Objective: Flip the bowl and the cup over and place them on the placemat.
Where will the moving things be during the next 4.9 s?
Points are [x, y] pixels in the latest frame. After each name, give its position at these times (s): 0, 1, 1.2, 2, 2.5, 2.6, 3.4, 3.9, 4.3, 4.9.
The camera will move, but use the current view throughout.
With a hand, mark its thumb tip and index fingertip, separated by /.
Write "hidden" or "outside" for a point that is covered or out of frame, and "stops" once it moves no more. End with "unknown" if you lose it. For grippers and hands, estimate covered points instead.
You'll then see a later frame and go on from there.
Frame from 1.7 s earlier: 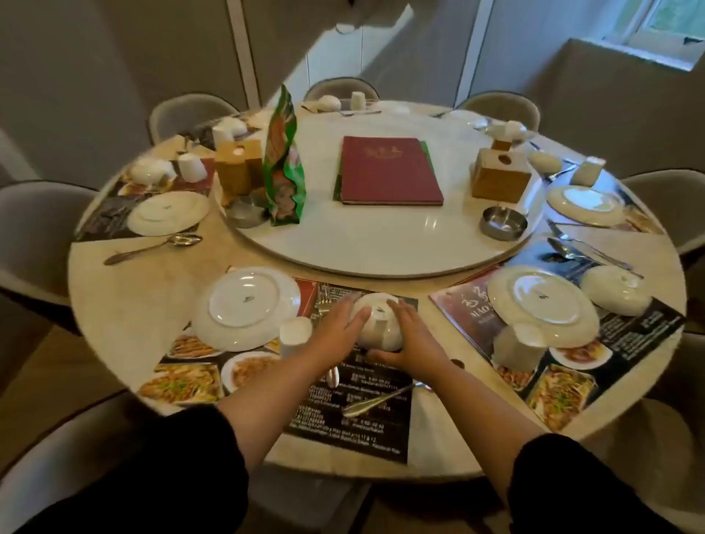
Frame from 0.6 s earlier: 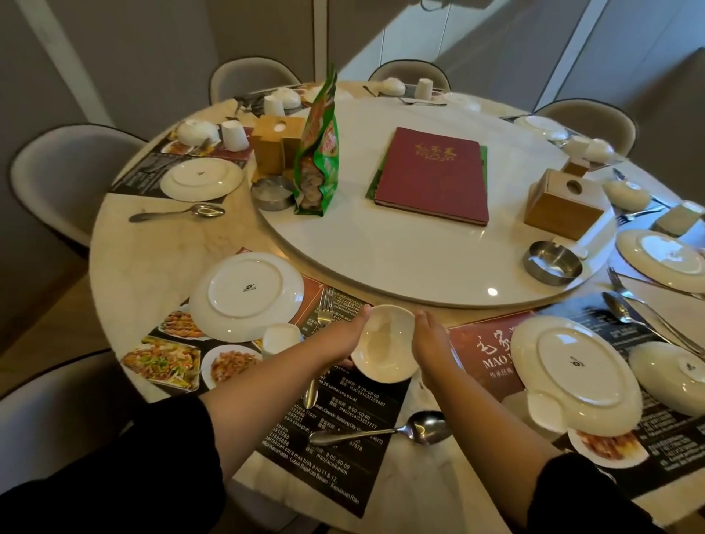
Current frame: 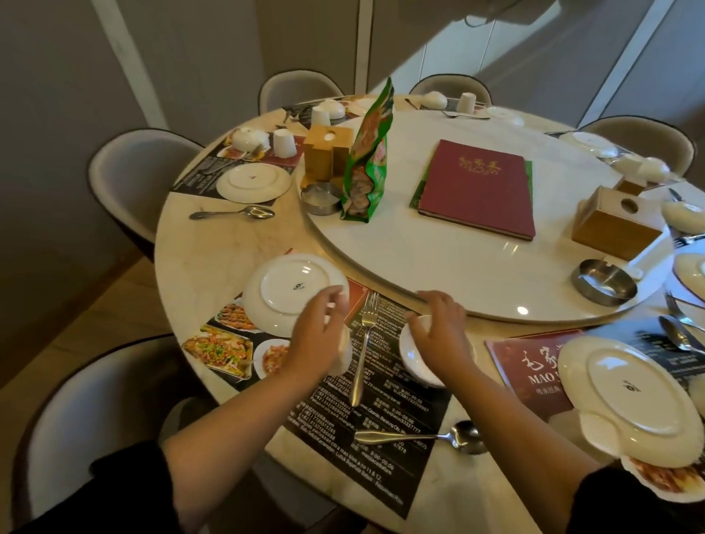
white ceramic bowl: [427, 352] [455, 341] stops
small white cup: [340, 352] [318, 354] [321, 362] [326, 364] [326, 364] [326, 364] [326, 364] [326, 364] [326, 364] [369, 318]
white plate with red logo: [294, 293] [294, 293] [294, 293] [291, 294] [292, 288] [291, 282] [297, 266] [291, 297] stops
left hand: [344, 294]/[346, 283] [273, 359]/[252, 326] [273, 359]/[252, 327] [244, 289]/[248, 293] [253, 288]/[255, 294] [251, 279]/[254, 284] [248, 257]/[255, 271] [238, 272]/[246, 293] [249, 299]/[236, 300] [286, 290]/[277, 273]
right hand: [410, 310]/[418, 289] [305, 378]/[318, 332] [308, 387]/[317, 337] [299, 296]/[313, 263] [302, 289]/[316, 260] [300, 280]/[309, 256] [339, 229]/[330, 232] [338, 273]/[335, 286] [322, 288]/[327, 281] [356, 339]/[377, 287]

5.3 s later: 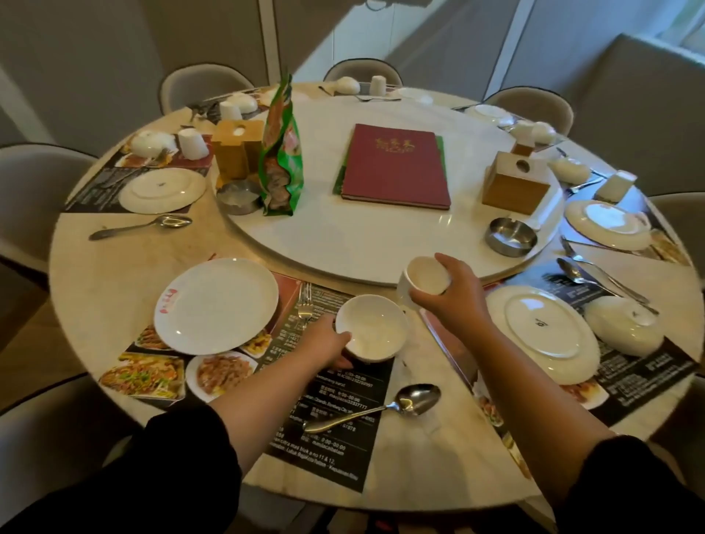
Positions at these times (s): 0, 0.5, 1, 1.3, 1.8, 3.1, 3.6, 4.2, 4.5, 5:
white ceramic bowl: [371, 328] [307, 315] [246, 309] [208, 312] [195, 310] [211, 270] stops
small white cup: [424, 281] [389, 303] [383, 310] stops
white plate with red logo: [216, 305] [216, 305] [216, 305] [216, 305] [216, 305] [238, 355] [245, 357] [235, 358] stops
metal fork: [305, 317] [305, 317] [305, 317] [305, 317] [305, 317] [305, 317] [305, 317] [305, 317] [305, 317] [317, 330]
left hand: [351, 334]/[342, 319] [272, 327]/[271, 304] [216, 329]/[206, 312] [174, 336]/[168, 320] [161, 334]/[155, 318] [189, 287]/[185, 281] [192, 288]/[189, 281] [323, 327]/[313, 322] [333, 329]/[319, 315] [314, 319]/[298, 319]
right hand: [409, 288]/[439, 249] [382, 317]/[394, 275] [355, 307]/[370, 267] [293, 324]/[312, 332] [294, 301]/[310, 315] [297, 306]/[295, 299] [305, 314]/[301, 310] [365, 351]/[367, 352] [388, 379]/[391, 381] [378, 416]/[383, 434]

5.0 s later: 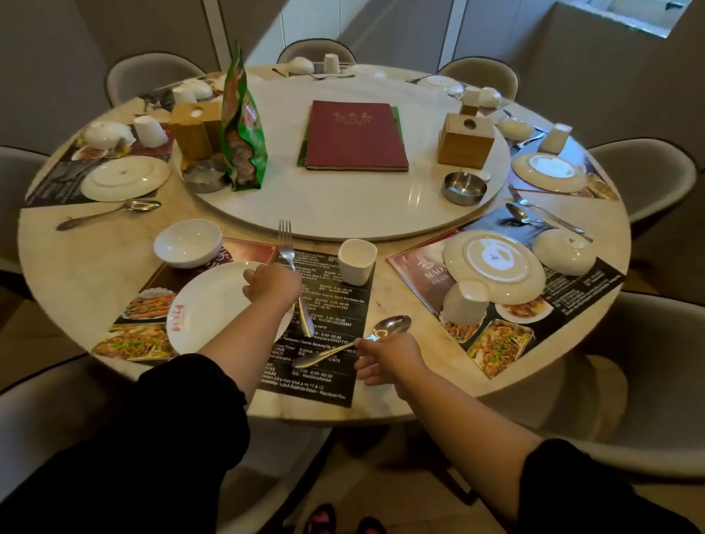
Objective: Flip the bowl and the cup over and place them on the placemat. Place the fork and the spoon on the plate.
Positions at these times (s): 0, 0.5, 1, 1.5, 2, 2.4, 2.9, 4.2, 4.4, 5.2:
white plate with red logo: [220, 310] [220, 310] [220, 310] [220, 310] [220, 310] [233, 314] [260, 319] [226, 313] stops
metal fork: [295, 281] [240, 321] [199, 316] [216, 315] [228, 310] stops
metal spoon: [355, 344] [359, 342] [312, 330] [253, 318] [258, 318] [264, 315] stops
small white cup: [466, 302] [466, 302] [466, 302] [466, 302] [466, 302] [466, 302] [466, 302] [459, 300] [451, 305] [453, 312]
left hand: [292, 273]/[277, 277] [251, 309]/[251, 314] [209, 309]/[209, 310] [220, 312]/[214, 310] [204, 293]/[192, 283] [178, 305]/[185, 293] [197, 308]/[204, 294] [429, 329]/[411, 300] [424, 342]/[406, 308] [413, 304]/[395, 280]
right hand: [357, 343]/[362, 357] [353, 337]/[355, 357] [303, 324]/[308, 327] [246, 310]/[245, 316] [249, 308]/[253, 319] [294, 297]/[301, 291] [314, 308]/[311, 301] [463, 316]/[459, 268] [460, 317]/[453, 270] [457, 336]/[460, 292]

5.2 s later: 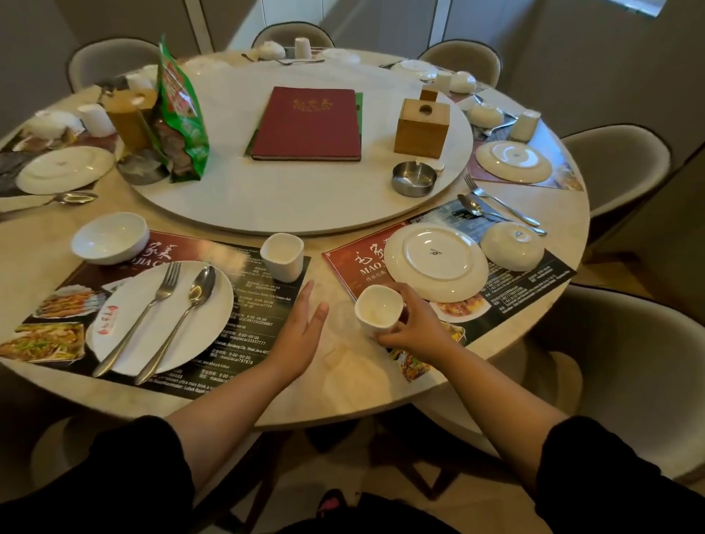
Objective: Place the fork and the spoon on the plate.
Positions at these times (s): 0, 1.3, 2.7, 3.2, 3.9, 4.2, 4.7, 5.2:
white plate with red logo: [436, 262] [436, 260] [449, 258] [454, 275] [471, 273] stops
white ceramic bowl: [512, 246] [512, 246] [512, 246] [512, 246] [509, 249] [526, 227] [521, 243] [522, 243]
left hand: [326, 303]/[314, 277] [401, 233]/[383, 248] [409, 218]/[403, 245] [423, 226]/[403, 251] [532, 208]/[503, 218] [538, 184]/[530, 215] [504, 222]/[498, 223] [511, 210]/[485, 213]
right hand: [373, 337]/[378, 290] [435, 265]/[441, 235] [496, 236]/[490, 243] [495, 260]/[495, 270] [508, 275]/[504, 220] [527, 241]/[525, 210] [548, 215]/[531, 231] [540, 218]/[535, 234]

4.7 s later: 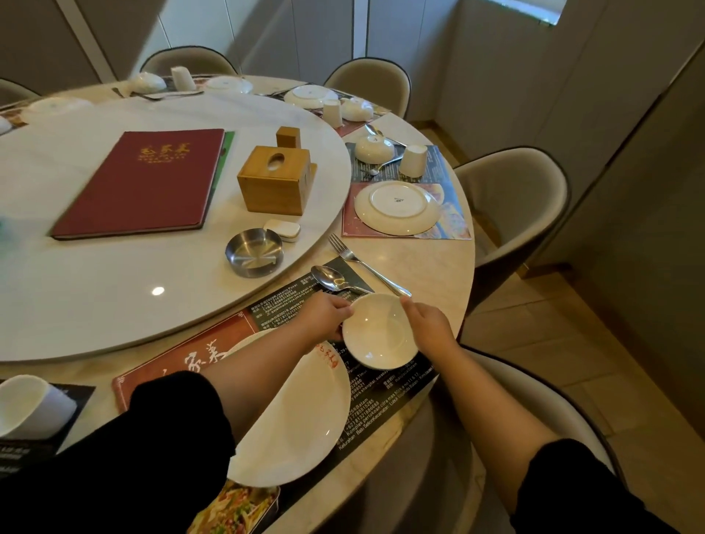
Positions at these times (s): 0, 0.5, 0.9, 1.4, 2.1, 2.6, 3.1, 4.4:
small white cup: [126, 513] [126, 513] [126, 513] [126, 513] [126, 513] [130, 518] [130, 501] [324, 256]
white plate with red logo: [281, 410] [281, 410] [281, 410] [276, 403] [296, 398] stops
white ceramic bowl: [380, 330] [379, 334] [379, 334] [381, 334] [263, 341] [144, 385] stops
metal spoon: [344, 285] [344, 285] [344, 285] [344, 285] [344, 285] [344, 285] [344, 285] [380, 265]
left hand: [351, 311]/[352, 307] [349, 301]/[332, 298] [262, 427]/[249, 404] [247, 477]/[204, 455] [220, 508]/[160, 522] [183, 519]/[72, 493] [175, 504]/[116, 469] [343, 267]/[309, 239]
right hand: [405, 296]/[394, 310] [399, 298]/[397, 315] [405, 326]/[421, 317] [405, 346]/[408, 339] [292, 347]/[295, 341] [176, 385]/[185, 375] [177, 368]/[190, 360] [376, 256]/[374, 260]

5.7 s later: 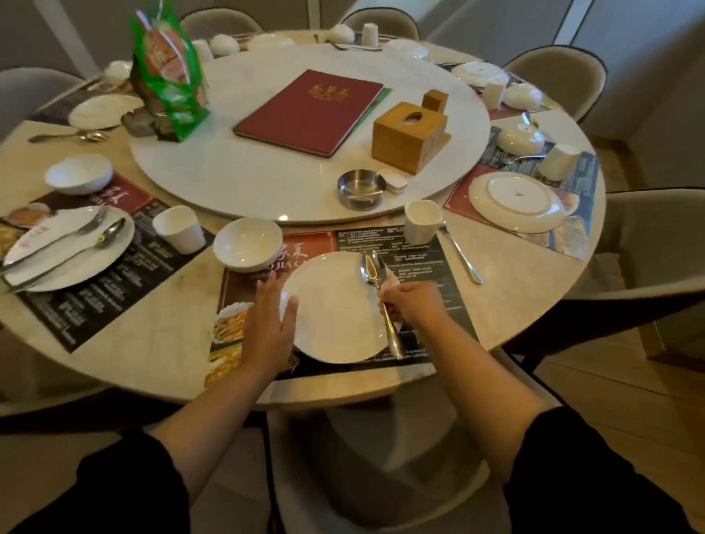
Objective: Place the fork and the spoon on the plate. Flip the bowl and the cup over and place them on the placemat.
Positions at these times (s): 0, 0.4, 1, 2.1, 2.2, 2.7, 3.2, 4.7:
metal spoon: [383, 304] [367, 305] [361, 304] [363, 289] stops
metal fork: [458, 249] [458, 249] [458, 249] [456, 248] [460, 249] [468, 277] [331, 309] [335, 297]
left hand: [294, 295]/[283, 268] [270, 318]/[256, 292] [265, 302]/[256, 275] [461, 249]/[448, 252] [463, 250]/[452, 253] [472, 287]/[469, 285] [340, 317]/[331, 310] [406, 331]/[391, 290]
right hand: [381, 293]/[382, 296] [366, 299]/[368, 302] [368, 284]/[372, 294] [498, 261]/[501, 245] [499, 260]/[501, 246] [504, 270]/[505, 256] [391, 302]/[398, 277] [435, 318]/[449, 281]

